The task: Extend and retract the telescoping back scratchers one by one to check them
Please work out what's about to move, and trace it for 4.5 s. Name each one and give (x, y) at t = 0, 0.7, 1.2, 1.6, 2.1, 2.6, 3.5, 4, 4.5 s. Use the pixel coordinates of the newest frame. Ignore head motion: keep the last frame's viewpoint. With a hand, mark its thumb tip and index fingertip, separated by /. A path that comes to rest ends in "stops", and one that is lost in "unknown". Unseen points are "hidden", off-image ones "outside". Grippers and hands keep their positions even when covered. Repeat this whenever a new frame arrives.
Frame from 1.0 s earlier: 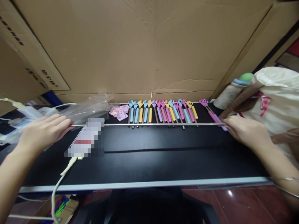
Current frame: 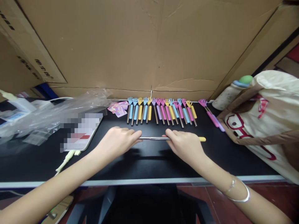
yellow telescoping back scratcher: (160, 139) (158, 130) (147, 127) (147, 124) (160, 137) (154, 131) (151, 127) (163, 139) (155, 127)
left hand: (140, 139)/(135, 139) (103, 128)/(98, 129) (68, 120)/(61, 125) (69, 120)/(69, 121) (145, 135)/(141, 138) (112, 130)/(107, 131) (71, 128)/(66, 129) (148, 142)/(141, 142) unknown

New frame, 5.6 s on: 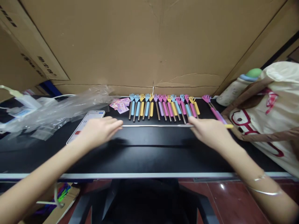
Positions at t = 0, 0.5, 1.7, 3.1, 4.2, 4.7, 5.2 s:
yellow telescoping back scratcher: (163, 126) (163, 134) (148, 116) (152, 117) (151, 114) (150, 119) (156, 123)
left hand: (119, 128)/(115, 129) (149, 135)/(142, 135) (70, 111)/(70, 107) (90, 114)/(88, 114) (80, 107)/(75, 111) (75, 116)/(73, 115) (81, 119)/(84, 120)
right hand: (192, 127)/(192, 126) (161, 135)/(167, 136) (222, 122)/(222, 122) (212, 119)/(213, 120) (219, 120)/(222, 121) (221, 122)/(226, 124) (226, 122)/(236, 126)

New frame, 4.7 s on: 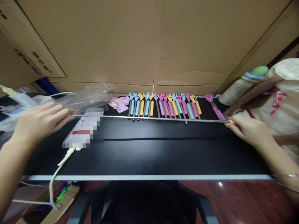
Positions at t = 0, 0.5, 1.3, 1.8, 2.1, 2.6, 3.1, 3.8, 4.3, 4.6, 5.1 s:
yellow telescoping back scratcher: (150, 119) (157, 123) (160, 127) (155, 116) (149, 117) (145, 120) (151, 116) (160, 133) (159, 132) (156, 131) (152, 125)
left hand: (72, 115)/(70, 114) (78, 118)/(82, 119) (144, 126)/(140, 126) (107, 111)/(101, 112) (65, 107)/(60, 115) (53, 114)/(53, 118) (83, 109)/(77, 112) (140, 132)/(135, 132) (141, 133)/(133, 133) (109, 130)/(102, 129) (84, 118)/(75, 119)
right hand: (225, 123)/(229, 125) (229, 123)/(241, 127) (165, 127)/(170, 126) (199, 119)/(205, 119) (224, 122)/(232, 125) (228, 128)/(236, 129) (214, 124)/(220, 125) (169, 133)/(171, 134) (167, 130)/(173, 132) (197, 129)/(204, 133) (215, 124)/(221, 126)

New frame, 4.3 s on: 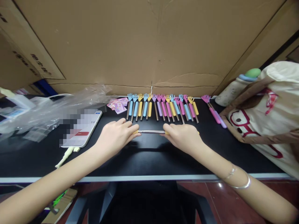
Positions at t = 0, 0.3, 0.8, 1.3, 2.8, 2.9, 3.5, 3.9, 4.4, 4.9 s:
yellow telescoping back scratcher: (156, 132) (153, 131) (150, 126) (157, 129) (152, 121) (153, 121) (161, 130) (159, 115) (150, 118) (150, 119)
left hand: (138, 133)/(130, 134) (107, 130)/(100, 130) (82, 119)/(72, 120) (90, 121)/(92, 121) (82, 115)/(85, 115) (91, 117)/(91, 117) (146, 128)/(139, 129) (108, 113)/(99, 115) (61, 115)/(60, 119) (73, 114)/(71, 114)
right hand: (164, 131)/(170, 132) (194, 129)/(200, 133) (211, 124)/(217, 126) (198, 129)/(198, 130) (216, 124)/(221, 127) (212, 124)/(217, 126) (170, 127)/(173, 129) (204, 115)/(214, 119) (223, 119)/(233, 122) (218, 123)/(223, 125)

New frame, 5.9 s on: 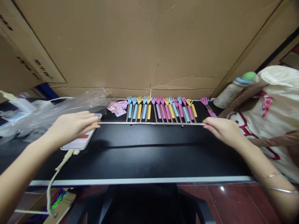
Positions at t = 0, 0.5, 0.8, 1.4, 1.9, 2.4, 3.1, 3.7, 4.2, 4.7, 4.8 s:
yellow telescoping back scratcher: (153, 124) (155, 123) (156, 123) (159, 137) (158, 136) (154, 126) (153, 124) (159, 121) (159, 137) (153, 122) (148, 120)
right hand: (202, 126)/(202, 127) (216, 126)/(216, 126) (218, 125)/(218, 126) (162, 136)/(165, 137) (159, 135)/(166, 136) (210, 128)/(217, 128) (208, 126)/(211, 127) (202, 123)/(208, 125) (158, 138)/(165, 139) (212, 125)/(219, 126) (220, 124)/(229, 126)

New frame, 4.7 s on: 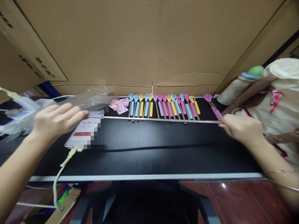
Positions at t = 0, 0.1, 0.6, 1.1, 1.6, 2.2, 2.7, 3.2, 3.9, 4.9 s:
yellow telescoping back scratcher: (155, 119) (150, 117) (148, 120) (160, 123) (164, 130) (160, 123) (157, 120) (159, 116) (165, 134) (217, 90)
left hand: (84, 111)/(79, 115) (71, 112)/(67, 116) (63, 115)/(65, 119) (120, 119)/(118, 122) (143, 128)/(140, 129) (90, 117)/(91, 117) (92, 119)/(95, 115) (89, 115)/(90, 113) (147, 132)/(145, 130) (139, 152)/(144, 150)
right hand: (216, 122)/(223, 123) (224, 121)/(233, 124) (222, 121)/(227, 124) (184, 125)/(190, 127) (168, 131)/(175, 131) (219, 126)/(224, 124) (218, 125)/(216, 123) (222, 120)/(220, 118) (169, 135)/(170, 132) (221, 97)/(219, 96)

